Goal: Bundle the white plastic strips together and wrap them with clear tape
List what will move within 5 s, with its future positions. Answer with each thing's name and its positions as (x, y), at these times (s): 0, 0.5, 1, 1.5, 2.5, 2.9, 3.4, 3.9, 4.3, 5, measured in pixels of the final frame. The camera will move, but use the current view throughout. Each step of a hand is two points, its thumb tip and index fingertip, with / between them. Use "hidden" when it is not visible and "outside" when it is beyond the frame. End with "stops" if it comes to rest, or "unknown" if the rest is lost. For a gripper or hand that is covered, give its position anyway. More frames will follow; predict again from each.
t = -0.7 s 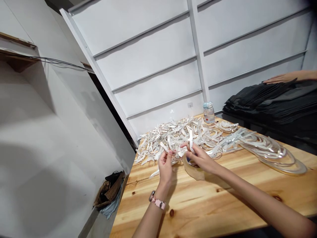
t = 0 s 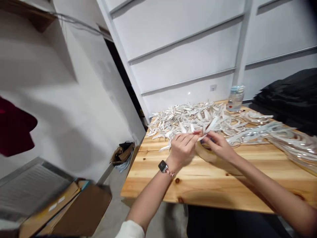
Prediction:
bundle of white plastic strips: (203, 130) (200, 138) (201, 138) (202, 134) (195, 130) (196, 128) (195, 131) (198, 129) (192, 127) (195, 129)
left hand: (196, 143)/(200, 138) (195, 144)/(201, 141) (195, 144)/(201, 141) (196, 141)/(199, 138) (195, 134)/(194, 137) (193, 133)/(191, 133) (195, 135)/(193, 135) (191, 132)/(190, 135) (191, 132)/(190, 133) (196, 134)/(194, 133)
right hand: (201, 138)/(196, 137) (207, 144)/(195, 137) (206, 144)/(196, 138) (203, 141)/(199, 140) (196, 138)/(200, 145) (197, 136)/(199, 142) (194, 141)/(194, 145) (199, 135)/(196, 138) (201, 134)/(197, 135) (199, 136)/(195, 133)

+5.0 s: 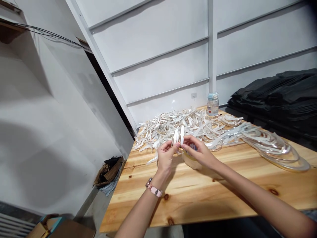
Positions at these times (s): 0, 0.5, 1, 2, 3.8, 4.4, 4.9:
bundle of white plastic strips: (179, 138) (179, 138) (179, 136) (179, 138) (238, 197) (229, 211) (226, 208)
left hand: (180, 144)/(179, 141) (181, 144)/(179, 143) (173, 139)/(174, 142) (183, 146)/(182, 150) (225, 190)/(227, 185) unknown
right hand: (183, 145)/(180, 142) (182, 147)/(181, 140) (183, 145)/(183, 138) (183, 147)/(181, 139) (235, 214)/(224, 220) (237, 224)/(226, 229) (232, 219)/(218, 223)

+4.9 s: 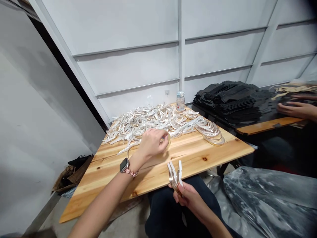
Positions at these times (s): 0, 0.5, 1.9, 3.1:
roll of clear tape: (163, 141) (159, 137) hidden (183, 162)
bundle of white plastic strips: (175, 177) (175, 177) hidden (175, 191)
left hand: (166, 137)/(168, 138) (171, 144)/(165, 144) unknown
right hand: (178, 183)/(170, 189) (177, 184)/(168, 191) (184, 185)/(181, 191) (179, 187)/(177, 196)

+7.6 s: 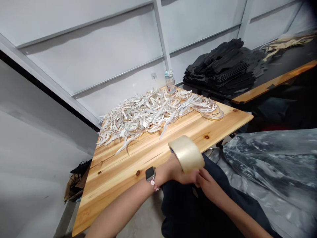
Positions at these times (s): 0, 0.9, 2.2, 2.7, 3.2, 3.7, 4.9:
roll of clear tape: (187, 154) (164, 143) (169, 145) stops
bundle of white plastic strips: hidden (181, 134) (181, 132) (181, 131) (180, 131) (180, 130) (186, 129)
left hand: (191, 163)/(193, 158) (157, 129)/(172, 133) (168, 136)/(185, 137) stops
right hand: (189, 168)/(188, 176) (182, 140)/(177, 143) (175, 129)/(179, 132) (180, 128)/(183, 135) (178, 125)/(183, 135) (172, 129)/(181, 137) (182, 124)/(180, 125)

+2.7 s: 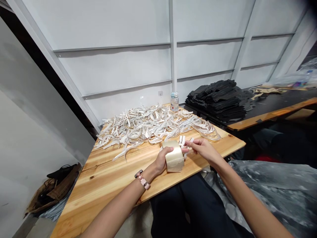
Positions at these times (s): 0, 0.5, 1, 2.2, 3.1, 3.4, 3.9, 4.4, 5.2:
roll of clear tape: (174, 156) (174, 157) (174, 157) (174, 156) (174, 156) (173, 156) (176, 158) (156, 139) (187, 167)
bundle of white plastic strips: (185, 145) (184, 146) (184, 144) (190, 144) (190, 151) (190, 159) (198, 166) (195, 147) hidden
left hand: (173, 147)/(187, 152) (173, 147)/(187, 154) (174, 148)/(187, 154) (174, 148)/(187, 153) (174, 149)/(188, 156) (175, 150)/(189, 159) (179, 154)/(189, 166) (153, 137)/(163, 135) (201, 185)/(196, 182)
right hand: (185, 142)/(186, 150) (182, 139)/(185, 150) (178, 141)/(185, 151) (188, 138)/(184, 140) (187, 138)/(187, 134) (183, 148)/(188, 152) (197, 164)/(197, 172) (202, 157)/(197, 169) (189, 184)/(188, 198)

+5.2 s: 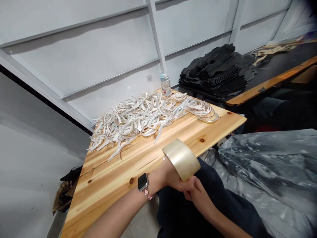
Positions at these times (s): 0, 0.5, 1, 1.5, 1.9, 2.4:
roll of clear tape: (181, 159) (181, 159) (181, 159) (153, 142) (158, 141) (154, 142)
left hand: (197, 177)/(191, 174) (194, 184)/(189, 178) (195, 178)/(189, 173) (145, 131)/(155, 130) (151, 129)/(164, 133) (142, 127)/(155, 135)
right hand: (185, 176)/(186, 187) (186, 174)/(186, 187) (186, 175)/(184, 186) (182, 176)/(181, 188) (182, 177)/(179, 186) (177, 178)/(170, 187)

